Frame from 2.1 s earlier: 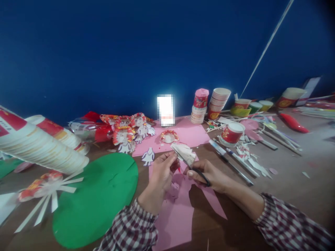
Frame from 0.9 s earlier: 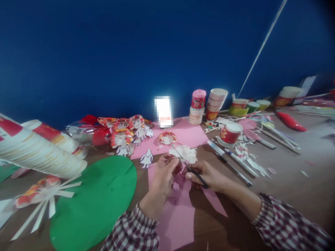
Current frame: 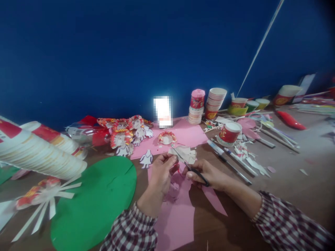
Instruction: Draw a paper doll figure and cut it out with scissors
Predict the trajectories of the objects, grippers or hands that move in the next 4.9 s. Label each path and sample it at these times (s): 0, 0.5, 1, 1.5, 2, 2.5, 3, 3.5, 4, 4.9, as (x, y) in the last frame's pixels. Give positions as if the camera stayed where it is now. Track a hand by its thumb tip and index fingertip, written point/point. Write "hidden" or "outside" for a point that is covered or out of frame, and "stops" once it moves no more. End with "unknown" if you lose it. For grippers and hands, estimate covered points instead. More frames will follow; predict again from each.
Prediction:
white paper doll cutout: (185, 154) (185, 155) (186, 155) (183, 151) (182, 149) (177, 151) (177, 152) (177, 153) stops
right hand: (187, 177)/(189, 179) (187, 177)/(191, 180) (186, 177)/(191, 180) (185, 174)/(183, 176) (185, 176)/(186, 177) (184, 175)/(187, 174) (185, 173)/(193, 174) stops

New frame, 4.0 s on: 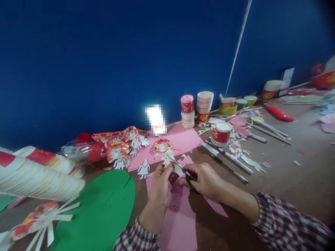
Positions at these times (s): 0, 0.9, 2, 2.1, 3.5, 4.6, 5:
white paper doll cutout: (171, 161) (172, 162) (172, 164) (172, 163) (173, 166) stops
right hand: (181, 179)/(189, 179) (181, 179)/(191, 180) (184, 178)/(187, 181) (185, 177)/(189, 182) (188, 176)/(189, 179) stops

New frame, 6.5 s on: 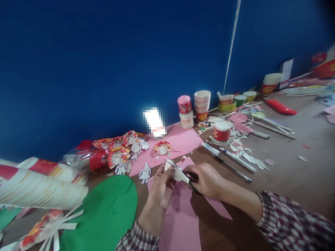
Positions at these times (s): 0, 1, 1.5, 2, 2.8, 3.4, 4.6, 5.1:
black-handled scissors: (184, 172) (185, 173) (185, 173) (185, 173) (190, 171) (195, 157) (194, 156) (194, 153)
white paper doll cutout: (176, 172) (177, 172) (178, 172) (178, 172) (177, 172) (178, 176) (182, 168) (182, 170)
right hand: (190, 181)/(187, 180) (189, 180)/(185, 178) (188, 180)/(187, 180) (187, 180)/(185, 180) (185, 177)/(187, 177) (191, 157)/(187, 154) (187, 166)/(187, 157) (188, 162)/(188, 155)

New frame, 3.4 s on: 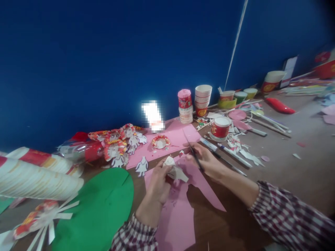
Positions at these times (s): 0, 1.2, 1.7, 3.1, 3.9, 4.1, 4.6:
white paper doll cutout: (175, 170) (180, 162) (179, 164) (174, 160) stops
right hand: (189, 151)/(185, 149) (185, 160)/(185, 152) (185, 156)/(185, 150) (184, 163)/(183, 154) (181, 165)/(182, 154) stops

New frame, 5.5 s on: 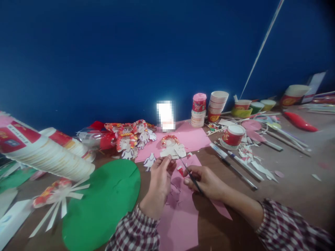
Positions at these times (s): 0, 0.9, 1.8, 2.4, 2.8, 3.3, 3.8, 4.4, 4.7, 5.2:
white paper doll cutout: (173, 151) (179, 157) stops
left hand: (172, 156)/(167, 159) (185, 163)/(183, 162) stops

